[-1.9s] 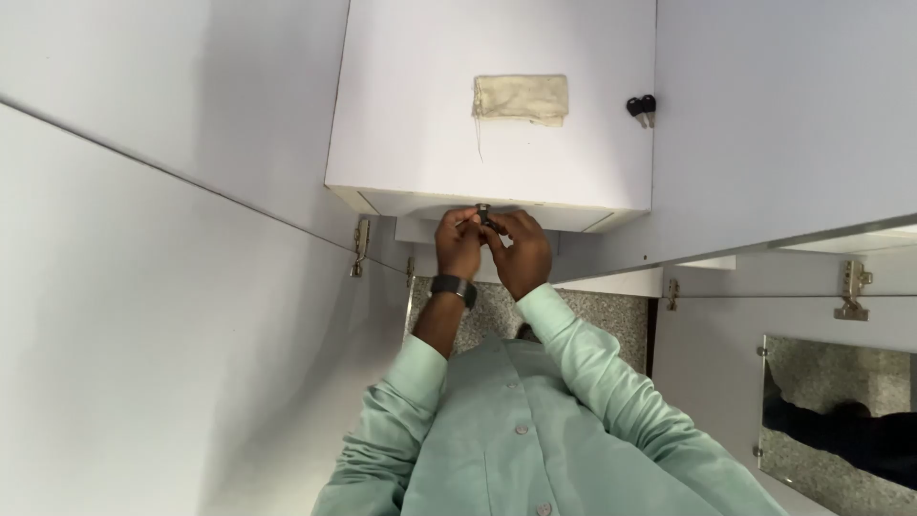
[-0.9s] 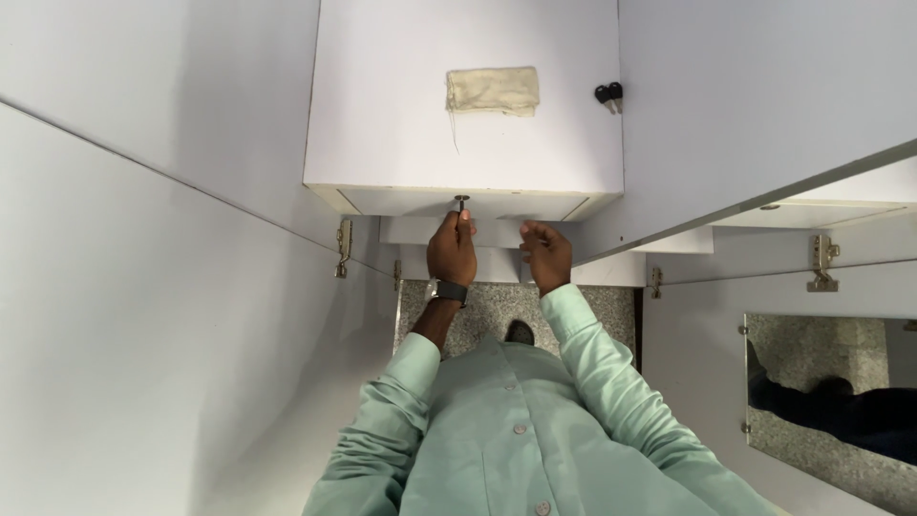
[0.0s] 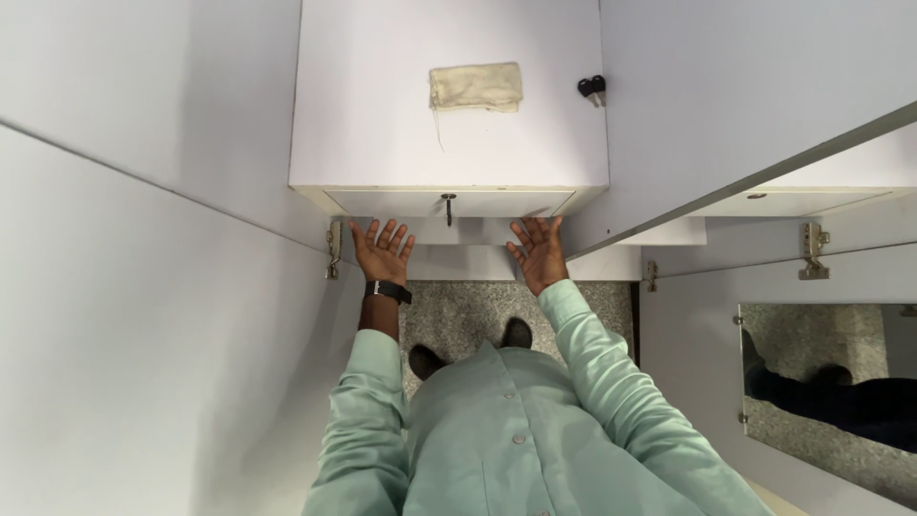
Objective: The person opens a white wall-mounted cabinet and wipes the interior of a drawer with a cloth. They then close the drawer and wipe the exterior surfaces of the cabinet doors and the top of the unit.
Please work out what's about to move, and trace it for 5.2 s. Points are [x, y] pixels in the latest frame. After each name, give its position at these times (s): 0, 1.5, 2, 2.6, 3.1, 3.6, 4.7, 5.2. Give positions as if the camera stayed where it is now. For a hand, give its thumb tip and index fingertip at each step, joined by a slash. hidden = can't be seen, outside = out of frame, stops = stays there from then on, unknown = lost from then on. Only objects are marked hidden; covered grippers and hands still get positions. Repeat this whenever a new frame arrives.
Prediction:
folded cream cloth: [476, 86] [476, 86] [476, 86] [476, 86] [476, 86] [476, 86] [187, 210] [216, 249]
white drawer: [450, 204] [375, 294] [367, 329] [389, 345] [408, 308] [413, 320] stops
left hand: [352, 222]/[377, 221] [295, 346]/[276, 310] [283, 409]/[275, 379] [302, 454]/[308, 434] [315, 429]/[319, 408] [345, 273]/[337, 251] [269, 220]/[259, 204] [285, 241]/[277, 232]
right hand: [563, 215]/[536, 211] [436, 343]/[432, 316] [423, 414]/[425, 395] [438, 474]/[443, 457] [448, 428]/[448, 403] [404, 122]/[430, 69] [299, 222]/[264, 212] [323, 238]/[269, 226]

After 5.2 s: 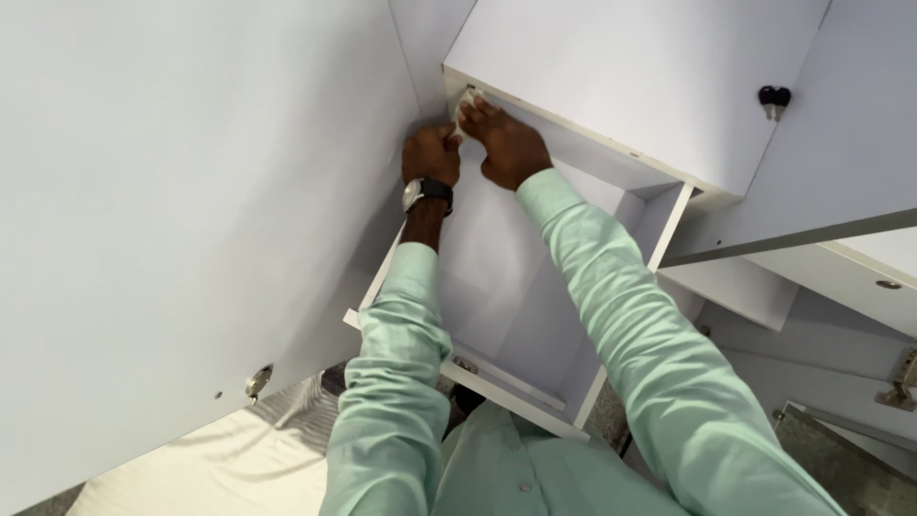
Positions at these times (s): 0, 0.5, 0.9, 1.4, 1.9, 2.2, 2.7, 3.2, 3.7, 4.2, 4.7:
folded cream cloth: [464, 112] [456, 162] [448, 232] [451, 325] [448, 377] [448, 375] [414, 433] [397, 434] [400, 427] [430, 443] [502, 473]
left hand: [458, 138]/[454, 125] [454, 181]/[447, 167] [449, 237]/[441, 222] [453, 309]/[444, 291] [442, 352]/[432, 335] [441, 344]/[432, 335] [396, 369]/[409, 341] [383, 386]/[400, 372] [398, 380]/[407, 374] [427, 403]/[429, 401] [480, 425]/[485, 425]
right hand: [496, 151]/[459, 116] [486, 187]/[453, 159] [480, 238]/[448, 219] [486, 314]/[452, 299] [479, 361]/[444, 347] [463, 357]/[443, 344] [434, 397]/[426, 391] [402, 395]/[409, 383] [407, 398]/[413, 389] [437, 417]/[443, 410] [497, 452]/[498, 444]

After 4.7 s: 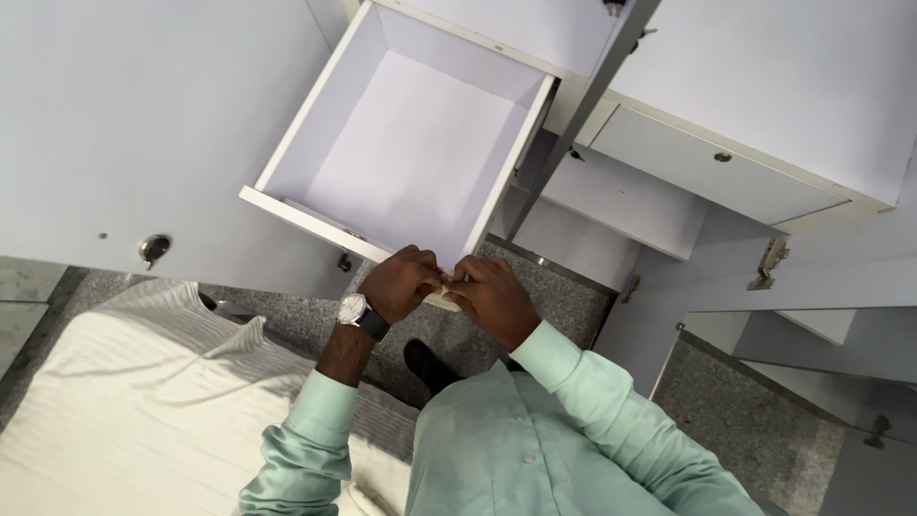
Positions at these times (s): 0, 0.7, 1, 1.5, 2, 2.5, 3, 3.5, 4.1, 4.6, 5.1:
folded cream cloth: [443, 294] [455, 317] [483, 249] [568, 89] [558, 102] [552, 115] [528, 155] [513, 197] [483, 245] [431, 283] [441, 272]
left hand: [434, 289]/[439, 289] [450, 306]/[451, 294] [474, 236]/[470, 228] [533, 130]/[538, 118] [540, 134]/[543, 130] [533, 154]/[537, 154] [513, 190]/[514, 194] [500, 232]/[498, 234] [476, 281]/[469, 282] [423, 317]/[413, 315] [430, 299]/[430, 302]
right hand: [447, 303]/[448, 297] [465, 310]/[468, 300] [499, 247]/[501, 229] [546, 117]/[550, 100] [565, 89]/[565, 77] [557, 104]/[556, 96] [533, 145]/[530, 137] [514, 187]/[512, 181] [485, 237]/[482, 226] [428, 282]/[425, 274] [435, 283]/[433, 274]

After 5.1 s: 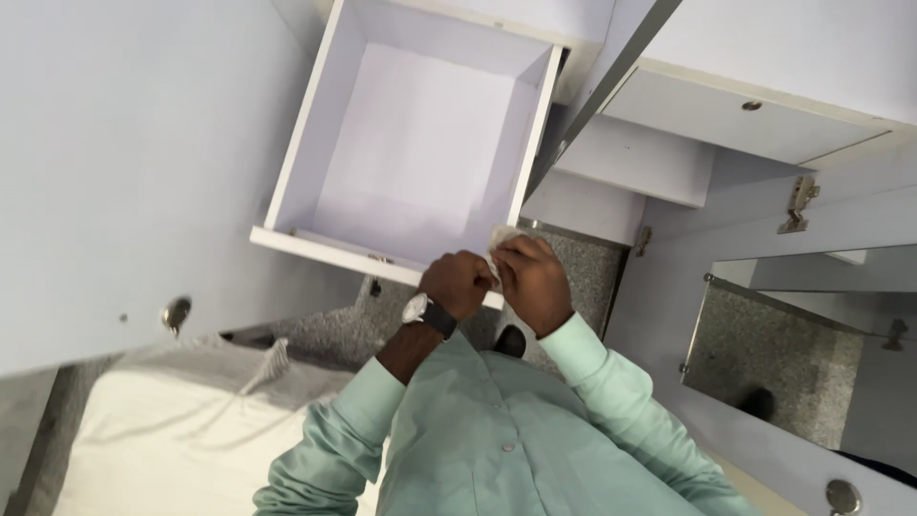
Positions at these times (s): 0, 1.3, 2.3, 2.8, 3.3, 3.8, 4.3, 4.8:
folded cream cloth: [499, 251] [689, 113] [680, 142] [656, 124] [673, 134] [628, 101] [671, 111] [579, 76]
left hand: [491, 281]/[491, 283] [636, 167]/[654, 144] [649, 169]/[666, 134] [632, 137]/[627, 116] [642, 171]/[650, 136] [614, 143]/[593, 101] [639, 159]/[649, 118] [576, 115]/[564, 70]
right hand: [498, 263]/[494, 254] [668, 144]/[681, 121] [650, 173]/[688, 139] [645, 169]/[650, 135] [648, 166]/[683, 140] [629, 161]/[642, 128] [658, 155]/[689, 129] [610, 133]/[616, 99]

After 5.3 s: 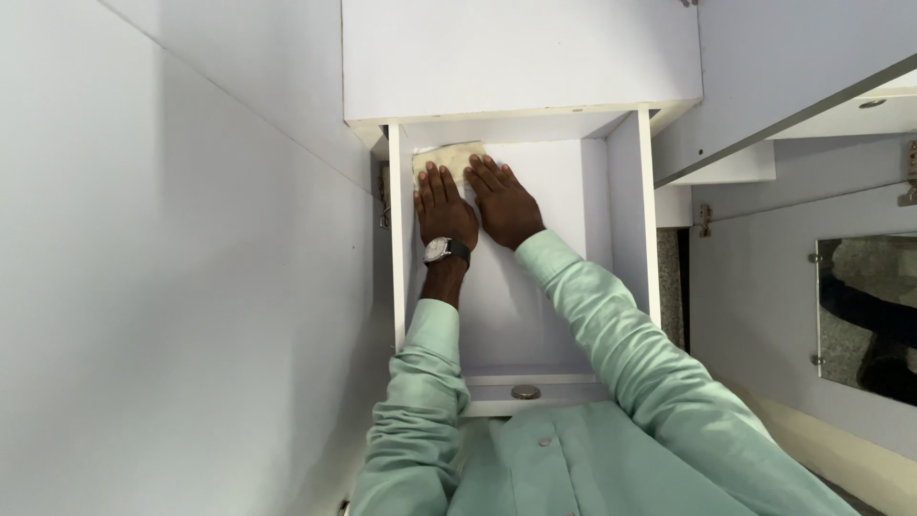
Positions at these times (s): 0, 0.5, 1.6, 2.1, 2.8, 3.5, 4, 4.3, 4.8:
folded cream cloth: [449, 165] [462, 217] [438, 263] [453, 316] [441, 257] [487, 315] [512, 363] [535, 359] [519, 344]
left hand: [461, 200]/[441, 167] [461, 248]/[456, 221] [437, 281]/[434, 284] [437, 316]/[431, 316] [439, 280]/[439, 254] [469, 312]/[463, 307] [492, 371]/[497, 368] [518, 368]/[529, 367] [516, 341]/[521, 333]
right hand: [478, 199]/[468, 169] [501, 250]/[484, 227] [478, 273]/[457, 262] [465, 314]/[461, 302] [472, 270]/[463, 245] [503, 307]/[504, 302] [539, 367]/[537, 360] [551, 348]/[555, 351] [524, 331]/[526, 331]

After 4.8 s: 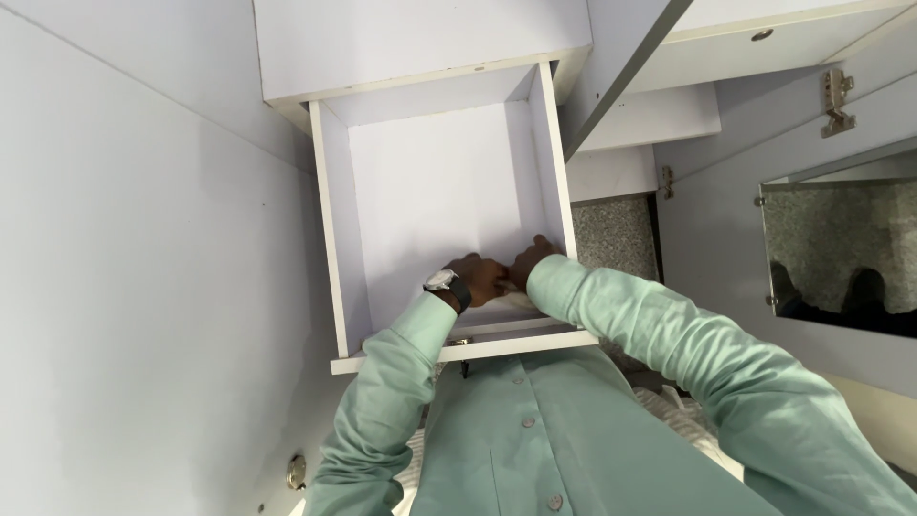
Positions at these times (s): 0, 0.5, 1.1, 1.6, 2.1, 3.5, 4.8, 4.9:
folded cream cloth: [513, 294] [467, 209] [470, 227] [471, 230] [455, 215] [437, 296] [395, 370] [394, 366]
left hand: [507, 290]/[513, 282] [458, 238]/[454, 202] [450, 222]/[447, 215] [443, 223]/[445, 211] [427, 222]/[433, 226] [425, 300]/[424, 305] [382, 363]/[386, 352] [384, 358]/[388, 352]
right hand: [517, 281]/[520, 282] [500, 205]/[499, 195] [499, 214]/[505, 215] [500, 214]/[499, 205] [496, 213]/[492, 207] [465, 306]/[452, 290] [406, 369]/[409, 362] [402, 368]/[404, 360]

